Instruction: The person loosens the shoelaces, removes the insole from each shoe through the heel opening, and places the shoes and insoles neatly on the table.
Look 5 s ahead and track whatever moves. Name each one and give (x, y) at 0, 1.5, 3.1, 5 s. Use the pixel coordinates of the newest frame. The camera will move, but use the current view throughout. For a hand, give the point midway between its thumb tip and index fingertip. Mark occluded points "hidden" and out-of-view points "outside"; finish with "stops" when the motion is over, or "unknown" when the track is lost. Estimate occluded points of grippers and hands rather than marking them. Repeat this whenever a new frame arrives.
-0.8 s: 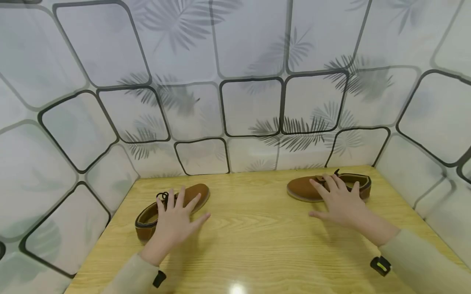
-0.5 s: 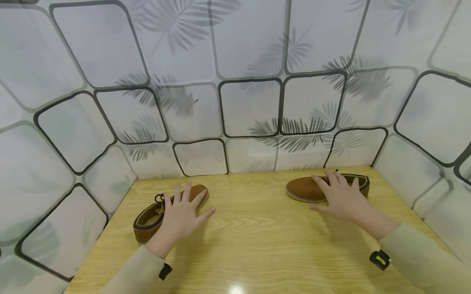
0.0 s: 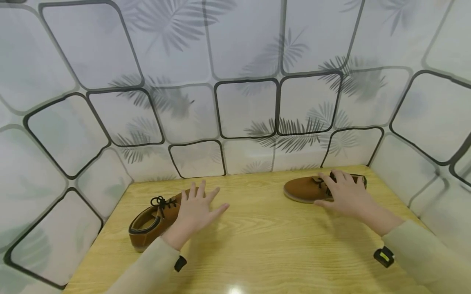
left hand: (224, 195) (252, 192) (274, 187) (287, 188)
right hand: (315, 186) (332, 179) (360, 177) (363, 181)

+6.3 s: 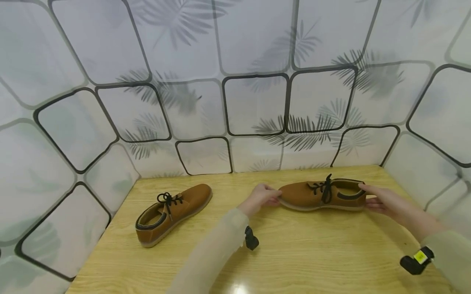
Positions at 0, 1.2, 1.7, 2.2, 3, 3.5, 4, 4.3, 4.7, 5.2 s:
brown leather shoe with black laces: (322, 196) (291, 201) (281, 204) (275, 206) (266, 213) stops
left hand: (281, 194) (249, 198) (240, 201) (233, 204) (225, 214) stops
right hand: (363, 188) (332, 195) (322, 196) (315, 199) (305, 204) (302, 205) (303, 206) (303, 206) (303, 207) (306, 197)

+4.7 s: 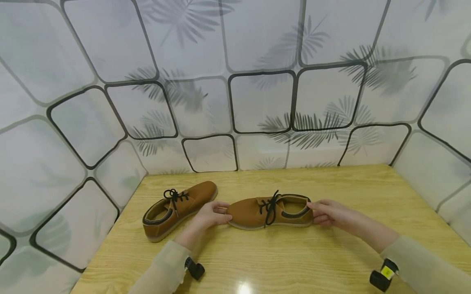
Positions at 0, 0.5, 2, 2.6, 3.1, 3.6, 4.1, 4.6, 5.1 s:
right hand: (309, 206) (312, 196) (290, 188) (278, 193) (274, 199) (270, 203) (273, 203) (271, 205) (275, 198)

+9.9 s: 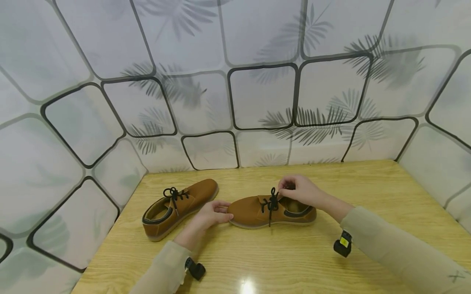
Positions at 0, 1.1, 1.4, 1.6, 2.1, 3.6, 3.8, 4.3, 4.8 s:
right hand: (278, 191) (276, 194) (279, 190) (277, 192) (275, 197) (279, 180) (277, 180) (270, 192) (268, 200)

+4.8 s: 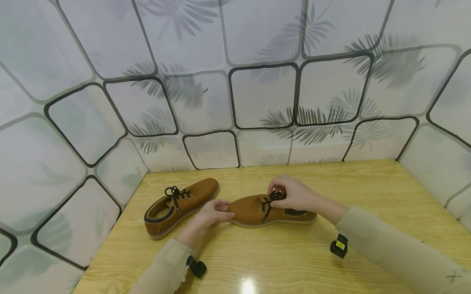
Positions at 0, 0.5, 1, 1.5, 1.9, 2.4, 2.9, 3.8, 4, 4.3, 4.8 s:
right hand: (269, 199) (273, 192) (278, 190) (285, 182) (287, 181) (273, 191) (273, 190) (274, 197) (274, 196) (274, 193) (274, 199)

